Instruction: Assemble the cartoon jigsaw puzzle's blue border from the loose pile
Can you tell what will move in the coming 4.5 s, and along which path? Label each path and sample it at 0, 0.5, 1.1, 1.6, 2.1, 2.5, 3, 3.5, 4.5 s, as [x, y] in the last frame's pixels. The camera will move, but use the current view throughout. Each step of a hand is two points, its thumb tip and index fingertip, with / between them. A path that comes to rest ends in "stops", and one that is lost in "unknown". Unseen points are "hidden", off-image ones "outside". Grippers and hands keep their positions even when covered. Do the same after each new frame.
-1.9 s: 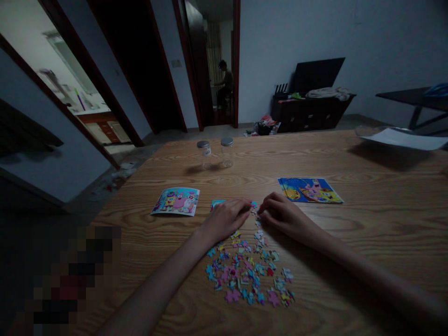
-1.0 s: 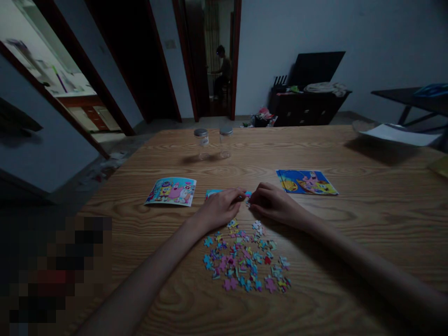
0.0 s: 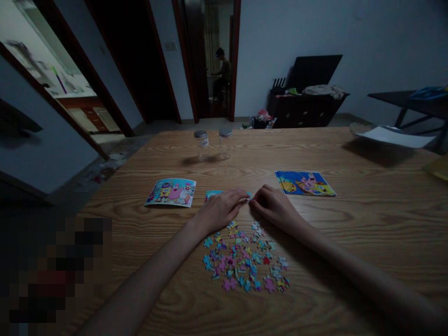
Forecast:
left hand: [241, 205]/[250, 198] [243, 206]/[251, 201] [241, 205]/[250, 200] [242, 207]/[249, 200] [243, 210]/[250, 200] [245, 213]/[251, 202] [245, 213]/[249, 199] [247, 214]/[247, 194] [209, 192]/[216, 189]
right hand: [250, 201]/[254, 204] [258, 208]/[246, 207] [263, 213]/[257, 207] [258, 211]/[254, 208] [254, 207]/[253, 204] [258, 209]/[252, 207] [259, 217]/[250, 214] [258, 223]/[249, 218] [268, 233]/[266, 233]

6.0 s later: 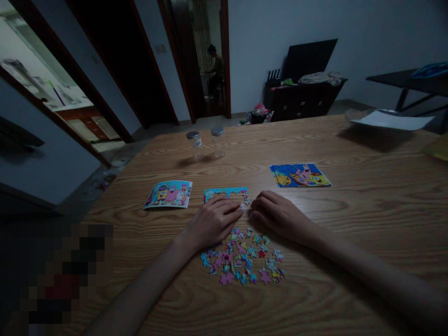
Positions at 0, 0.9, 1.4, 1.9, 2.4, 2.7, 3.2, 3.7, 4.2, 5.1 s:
left hand: [237, 220]/[245, 215] [237, 217]/[245, 206] [238, 218]/[246, 209] [238, 221]/[246, 211] [240, 222]/[245, 212] [240, 226]/[247, 214] [246, 234]/[249, 216] stops
right hand: [255, 213]/[255, 213] [256, 212]/[245, 209] stops

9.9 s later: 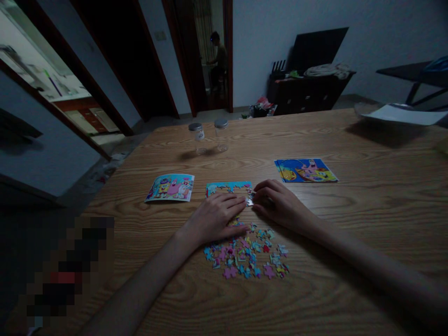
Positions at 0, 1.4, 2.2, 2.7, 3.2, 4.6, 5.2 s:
left hand: [251, 230]/[248, 206] [251, 230]/[249, 207] [250, 230]/[248, 206] [250, 229]/[248, 206] [250, 230]/[248, 207] [258, 228]/[253, 205] [239, 207]/[241, 195]
right hand: [254, 206]/[254, 201] [253, 208]/[258, 204] [253, 203]/[254, 201] [260, 212]/[251, 208] [257, 216]/[248, 211] [262, 218]/[253, 218] [269, 201]/[260, 206]

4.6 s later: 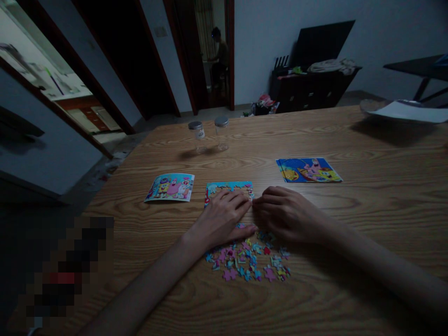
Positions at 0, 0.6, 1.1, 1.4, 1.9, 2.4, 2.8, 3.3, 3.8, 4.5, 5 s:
pale white jigsaw piece: [284, 253] [284, 253] [284, 253] [284, 253] hidden hidden hidden hidden [270, 222] [248, 195] [248, 196]
left hand: [259, 229]/[254, 206] [240, 208]/[241, 196] [225, 199]/[226, 196] [223, 198]/[224, 197] [222, 195]/[223, 196] [223, 197]/[224, 197] [224, 197]/[224, 197] [230, 202]/[232, 201] [287, 232]/[277, 222] [249, 194]/[252, 192] [251, 198]/[252, 193]
right hand: [263, 220]/[254, 219] [271, 202]/[262, 207] [281, 241]/[273, 235] [269, 230]/[265, 228] [293, 251]/[286, 253] [293, 249]/[284, 251] [289, 245]/[282, 252] [288, 244]/[282, 244] [275, 229]/[276, 228] [266, 210]/[249, 203] [264, 212]/[248, 202]

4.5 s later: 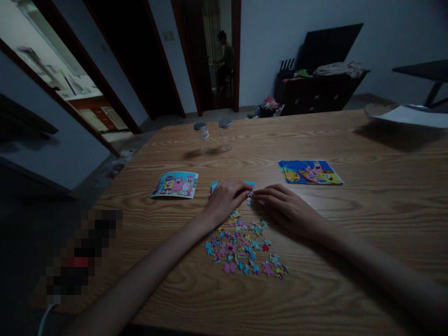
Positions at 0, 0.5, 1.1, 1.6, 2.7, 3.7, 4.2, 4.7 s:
left hand: [252, 193]/[255, 191] [254, 197]/[255, 192] [249, 198]/[255, 192] [248, 204]/[254, 200] [249, 206]/[255, 200] [218, 182]/[227, 179] [222, 187]/[227, 184] [219, 186]/[227, 184]
right hand: [267, 208]/[251, 201] [265, 211]/[250, 201] [265, 208]/[250, 200] [267, 208]/[253, 201] [271, 209]/[254, 203] [266, 220]/[267, 217] [265, 221]/[262, 220] [270, 238]/[276, 241]

